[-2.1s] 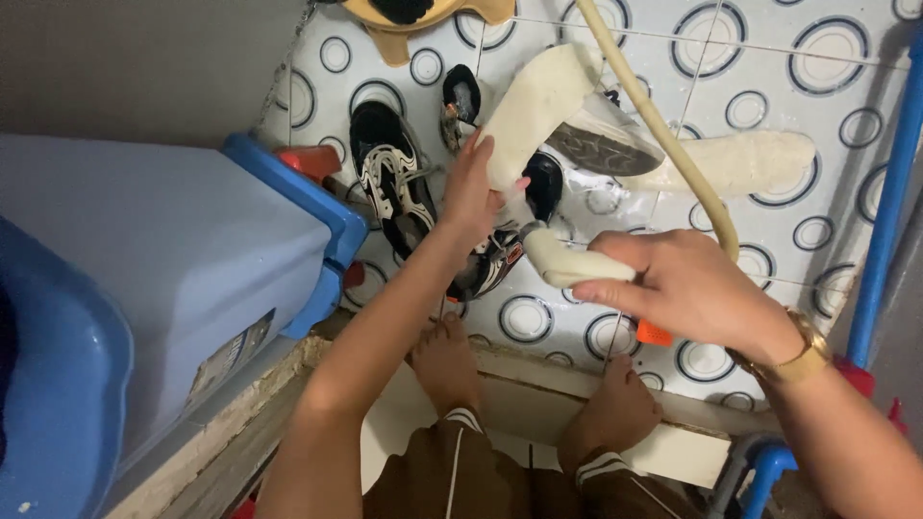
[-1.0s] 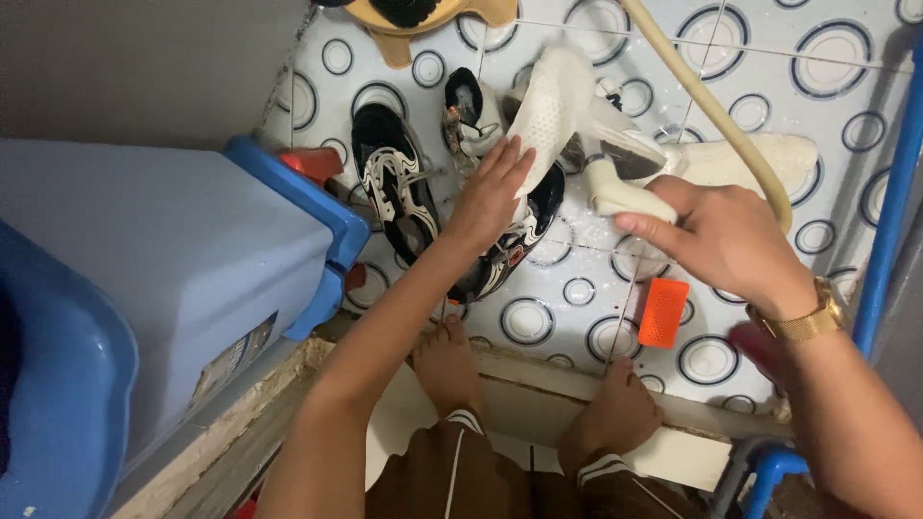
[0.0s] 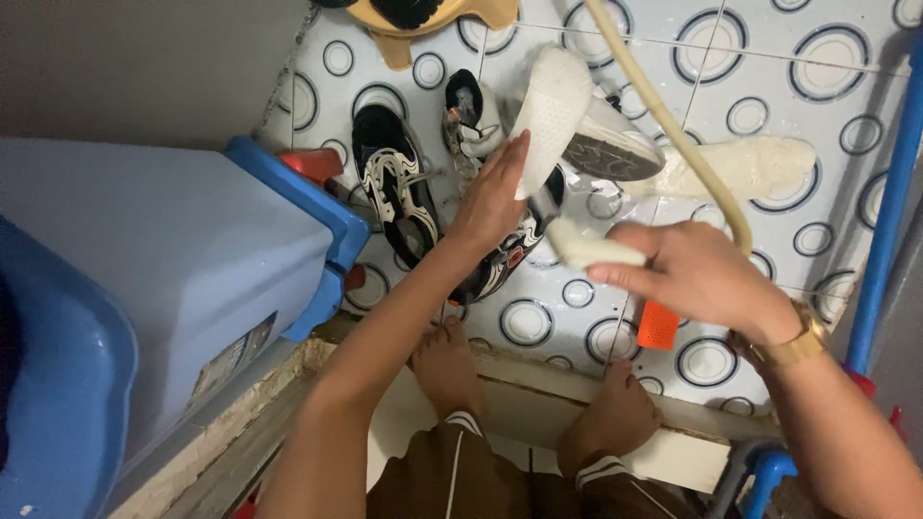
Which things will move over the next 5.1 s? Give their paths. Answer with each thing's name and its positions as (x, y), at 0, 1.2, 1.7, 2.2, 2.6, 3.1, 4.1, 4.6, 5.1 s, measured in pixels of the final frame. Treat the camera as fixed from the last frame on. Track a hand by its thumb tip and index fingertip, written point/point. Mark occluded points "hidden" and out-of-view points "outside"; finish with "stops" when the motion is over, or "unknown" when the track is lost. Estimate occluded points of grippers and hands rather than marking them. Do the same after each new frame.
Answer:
cream handheld spray nozzle with hose: (587, 248) (542, 261) (598, 200) (685, 186) (749, 170) (738, 157) (708, 194) (540, 273) (527, 281)
white shoe insole: (549, 115) (501, 107) (485, 106) outside outside outside outside hidden hidden
white shoe insole: (725, 169) (725, 169) (725, 169) (725, 169) (725, 169) (772, 144) (590, 125) (520, 124) (517, 123)
left hand: (517, 202)/(527, 134) (464, 126)/(477, 112) (459, 137)/(455, 110) outside outside (650, 218)/(655, 218) (532, 167)/(542, 136) (475, 146)/(482, 148) (470, 142)/(486, 152)
right hand: (596, 272)/(611, 273) (553, 291)/(586, 279) (605, 224)/(613, 220) (699, 218)/(698, 231) (767, 207)/(741, 188) (748, 182)/(749, 184) (720, 223)/(700, 219) (547, 299)/(565, 289) (531, 306)/(557, 296)

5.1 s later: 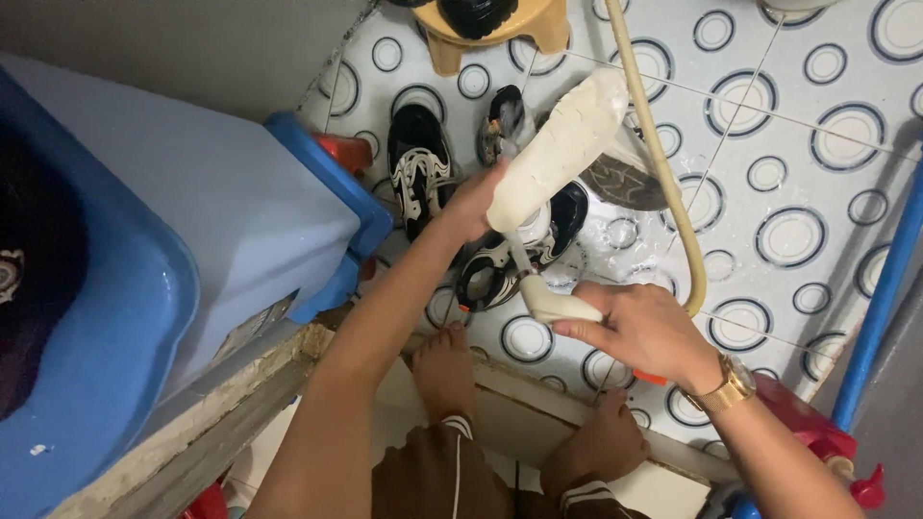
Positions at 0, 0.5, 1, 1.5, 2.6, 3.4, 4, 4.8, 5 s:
cream handheld spray nozzle with hose: (554, 303) (564, 291) (637, 224) (610, 269) (563, 304) (602, 256) (565, 304) (665, 233) (634, 255)
white shoe insole: (558, 148) (561, 152) (556, 160) (560, 153) (555, 157) (555, 153) (552, 155) (554, 122) (583, 137)
left hand: (505, 159)/(515, 172) (528, 180)/(510, 172) (518, 194)/(514, 174) (513, 189)/(509, 180) (520, 181)/(507, 179) (517, 196)/(515, 179) (505, 188)/(506, 177) (501, 176)/(514, 156) (505, 203)/(524, 184)
right hand: (556, 327)/(580, 322) (561, 306)/(583, 310) (637, 243)/(672, 266) (616, 288)/(646, 305) (570, 327)/(587, 317) (597, 280)/(621, 282) (568, 323)/(591, 321) (666, 256)/(684, 276) (638, 284)/(637, 284)

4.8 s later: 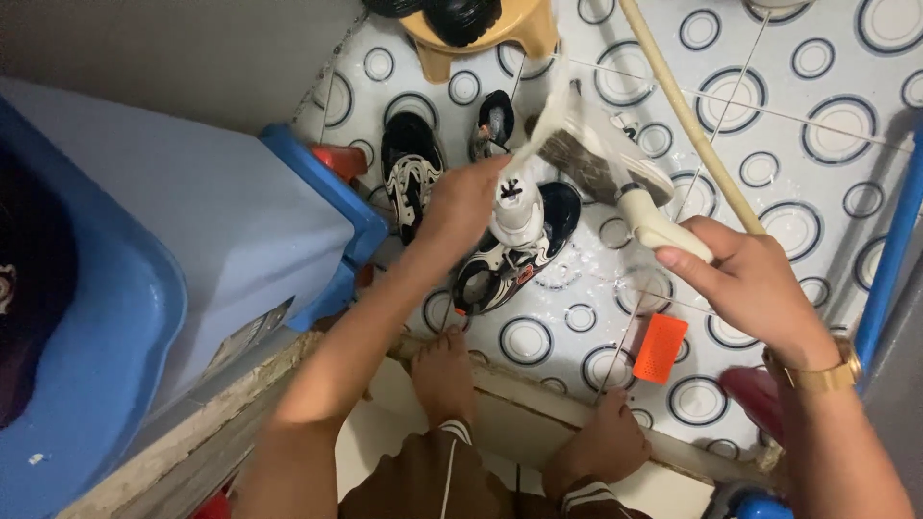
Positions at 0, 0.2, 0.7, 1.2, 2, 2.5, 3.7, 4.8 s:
cream handheld spray nozzle with hose: (658, 229) (627, 252) (567, 291) (647, 235) (677, 241) (726, 223) (712, 364) (703, 377)
white shoe insole: (545, 123) (575, 137) (572, 147) (561, 145) (483, 28) outside stops
left hand: (494, 178)/(507, 158) (499, 205)/(519, 185) (505, 201)/(511, 159) (499, 191)/(509, 181) unknown
right hand: (659, 253)/(678, 273) (633, 282)/(632, 282) (572, 311)/(593, 311) (649, 258)/(666, 273) (687, 267)/(677, 269) (757, 250)/(718, 216) (720, 238)/(712, 227) (686, 240)/(677, 250)

